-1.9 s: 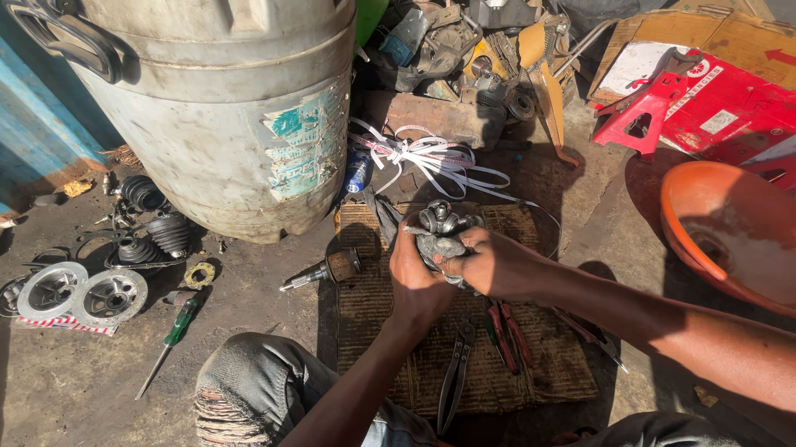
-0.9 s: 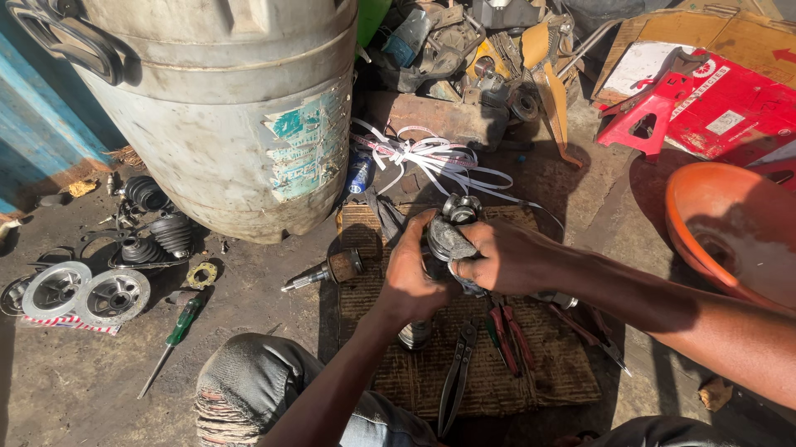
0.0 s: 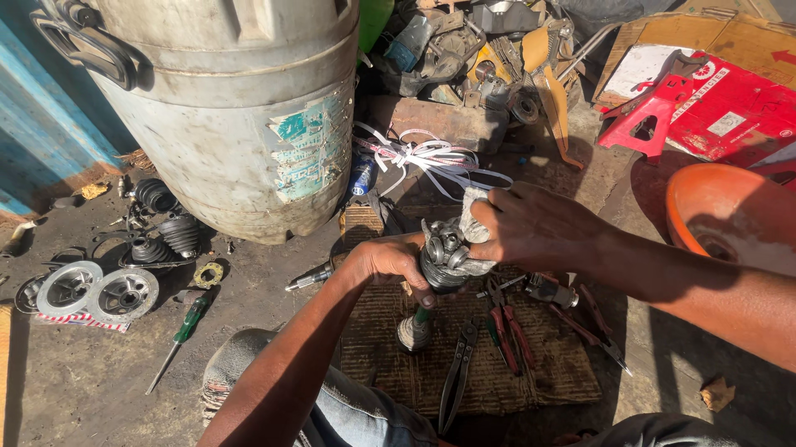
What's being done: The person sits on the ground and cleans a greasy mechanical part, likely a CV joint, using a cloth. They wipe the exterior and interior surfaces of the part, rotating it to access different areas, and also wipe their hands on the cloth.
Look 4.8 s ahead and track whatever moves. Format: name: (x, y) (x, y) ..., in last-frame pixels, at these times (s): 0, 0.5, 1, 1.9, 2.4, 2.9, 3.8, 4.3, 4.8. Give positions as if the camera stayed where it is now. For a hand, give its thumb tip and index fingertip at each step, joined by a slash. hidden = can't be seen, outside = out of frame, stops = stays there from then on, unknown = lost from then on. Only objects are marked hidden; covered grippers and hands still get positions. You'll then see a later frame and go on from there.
CV axle with green shaft and rubber boots: (435, 276) (434, 265) (440, 279) (433, 273) (438, 268) (443, 271) (472, 264) (471, 264) (468, 259)
greasy grey cloth rag: (473, 230) (459, 260) (473, 249) (556, 153) (539, 174) (486, 213) (505, 221) (518, 204) (525, 196)
left hand: (431, 296)/(449, 261) (475, 272)/(464, 232) (450, 290)/(464, 255) (441, 282)/(445, 247) (463, 276)/(458, 232) (473, 272)/(480, 233) (500, 294)/(502, 258) (490, 279)/(502, 255) (499, 274)/(488, 258)
right hand: (498, 246)/(472, 246) (502, 275)/(470, 259) (498, 254)/(479, 246) (592, 157)/(576, 117) (577, 196)/(562, 143) (492, 257)/(482, 200) (508, 231)/(505, 216) (507, 213)/(514, 201) (525, 207)/(536, 169)

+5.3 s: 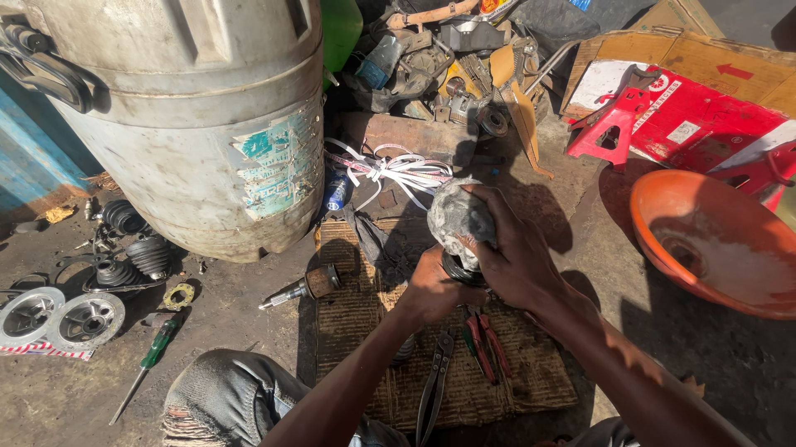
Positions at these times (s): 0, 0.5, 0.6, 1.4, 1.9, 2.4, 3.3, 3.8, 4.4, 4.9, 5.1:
CV axle with green shaft and rubber boots: (455, 271) (458, 271) (456, 272) (448, 270) (431, 263) (431, 261) (404, 273) (397, 279) (401, 274) (404, 270) (398, 273)
greasy grey cloth rag: (460, 219) (480, 197) (463, 218) (482, 198) (442, 215) (436, 207) (484, 216) (421, 211) (462, 205) (450, 230) (463, 223)
left hand: (485, 296)/(481, 269) (485, 304)/(481, 262) (482, 304)/(480, 267) (478, 296)/(475, 266) (446, 273)/(459, 258) (449, 267)/(449, 253) (412, 272)/(397, 236) (415, 272)/(417, 242) (432, 265)/(426, 243) (438, 265)/(427, 237) (424, 278)/(419, 246)
right hand: (466, 236)/(470, 190) (494, 203)/(491, 166) (463, 239)/(463, 187) (497, 212)/(495, 189) (460, 239)/(463, 206) (455, 228)/(454, 205) (507, 196)/(508, 188) (423, 244)/(423, 212) (477, 201)/(483, 186) (453, 222)/(472, 215) (482, 230)/(486, 208)

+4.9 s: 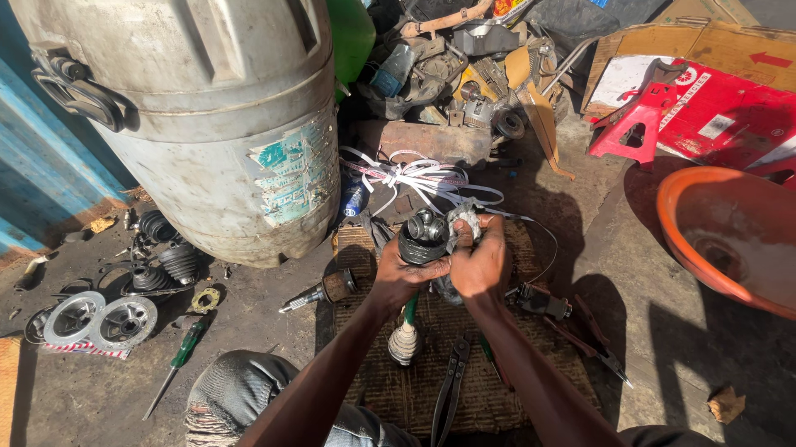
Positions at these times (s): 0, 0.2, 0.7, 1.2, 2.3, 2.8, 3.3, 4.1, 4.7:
CV axle with green shaft and rubber boots: (415, 276) (409, 279) (403, 283) (406, 282) (415, 293) (423, 282) (427, 292) (409, 291) (353, 280)
greasy grey cloth rag: (461, 236) (475, 228) (489, 239) (469, 216) (429, 243) (436, 238) (443, 240) (453, 224) (545, 285)
left hand: (448, 270)/(438, 244) (434, 284)/(430, 252) (432, 267)/(421, 240) (429, 287)/(426, 259) (448, 270)/(440, 256) (446, 281)/(451, 263) (435, 297)/(446, 275) (400, 287)/(417, 271) (374, 265)/(360, 268)
right hand: (464, 228)/(483, 220) (494, 235)/(497, 214) (509, 223)/(508, 214) (509, 201)/(502, 191) (442, 275)/(434, 273) (464, 274)/(451, 263) (457, 271)/(450, 255) (478, 219)/(477, 206) (564, 275)/(566, 261)

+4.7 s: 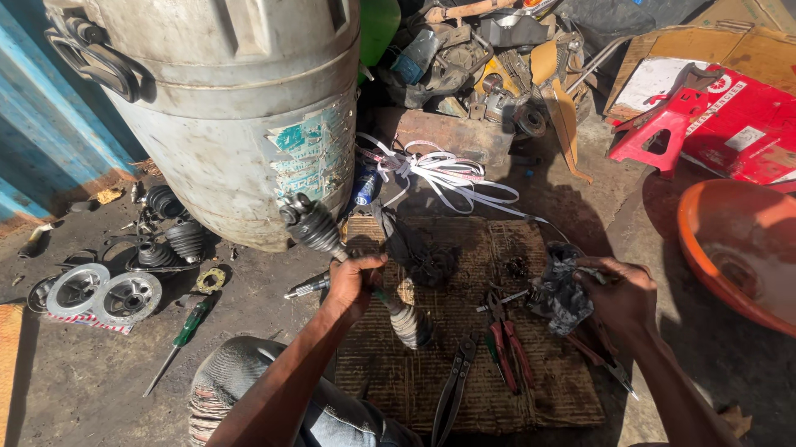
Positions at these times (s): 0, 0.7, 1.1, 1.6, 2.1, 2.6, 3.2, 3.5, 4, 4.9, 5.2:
CV axle with green shaft and rubber boots: (358, 271) (431, 276) (458, 273) (449, 264) (463, 260) (461, 262) (469, 261) (465, 261) (451, 261) (430, 261) (425, 262)
greasy grey cloth rag: (560, 289) (579, 354) stops
left hand: (381, 257)/(367, 259) (397, 260)/(397, 279) (443, 287)/(462, 291) (458, 285)/(460, 221) (493, 269)/(492, 221) (487, 268)/(489, 226) (494, 276)/(498, 234) (492, 272)/(498, 235) (472, 260)/(476, 223) (449, 258)/(442, 224) (448, 251)/(439, 227)
right hand: (578, 278)/(580, 264) (499, 316)/(505, 264) (445, 299)/(459, 264) (448, 282)/(450, 250) (471, 277)/(476, 256) (504, 269)/(501, 228) (504, 271)/(494, 248) (499, 272)/(493, 253) (512, 235)/(509, 208) (463, 301)/(459, 273) (527, 326)/(516, 302)

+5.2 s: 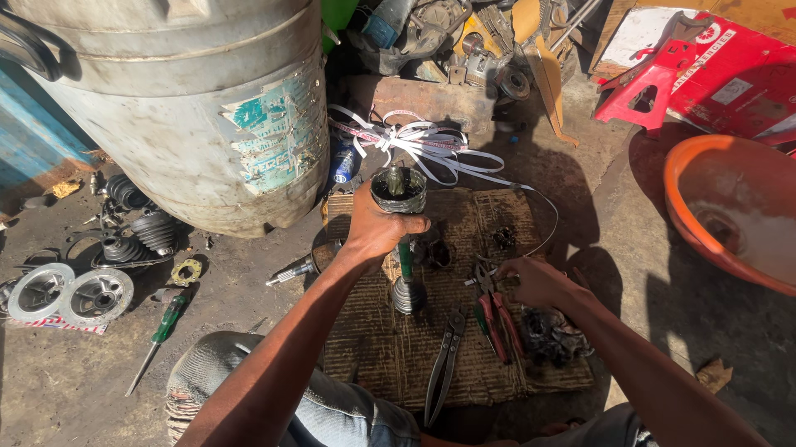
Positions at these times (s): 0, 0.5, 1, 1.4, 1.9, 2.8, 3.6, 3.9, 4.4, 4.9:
CV axle with green shaft and rubber boots: (403, 241) (379, 234) (384, 242) (406, 242) (388, 237) (390, 241) (380, 235) (385, 232) (390, 242) (384, 235)
greasy grey cloth rag: (552, 335) (543, 330) (537, 303) (481, 202) hidden (405, 237) (414, 228) (422, 188) (425, 229) (405, 201)
left hand: (427, 228)/(416, 203) (405, 208)/(392, 192) (423, 231)/(403, 207) (454, 243)/(430, 194) (429, 233)/(402, 194) (423, 232)/(407, 194) (396, 223)/(379, 183) (403, 239)/(401, 206) (383, 247)/(376, 191) (391, 187)/(367, 183)
right hand: (513, 299)/(501, 274) (557, 344)/(530, 318) (524, 296)/(554, 292) (503, 196)/(504, 167) (410, 233)/(425, 182) (410, 235)/(413, 202) (434, 194)/(406, 195) (431, 169)/(427, 187) (442, 181)/(423, 176) (430, 176)/(416, 165)

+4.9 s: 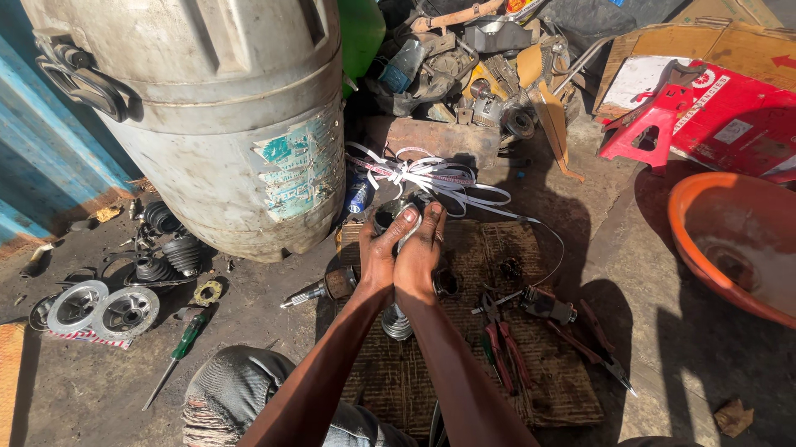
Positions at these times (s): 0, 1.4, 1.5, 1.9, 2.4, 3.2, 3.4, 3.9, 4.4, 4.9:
CV axle with green shaft and rubber boots: (397, 261) (388, 266) (388, 263) (404, 274) (396, 271) (392, 274) (394, 274) (415, 288) (407, 329) (408, 270)
greasy grey cloth rag: (413, 223) (423, 240) (429, 235) (420, 233) (413, 240) (445, 244) (454, 237) (431, 243) (479, 231) (528, 198)
left hand: (404, 217)/(382, 213) (337, 190)/(362, 213) (338, 191)/(358, 216) (372, 196)/(386, 197) (340, 197)/(371, 225) (357, 200)/(370, 201) (428, 257)/(411, 221) (448, 269)/(442, 229) (461, 280)/(453, 241) (441, 269)/(433, 237)
right hand: (439, 207)/(427, 198) (452, 208)/(435, 205) (459, 209)/(441, 203) (450, 205)/(438, 199) (447, 207)/(429, 208) (479, 197)/(465, 194) (480, 213)/(472, 195) (422, 260)/(415, 193) (420, 236)/(432, 213) (546, 134)/(546, 104)

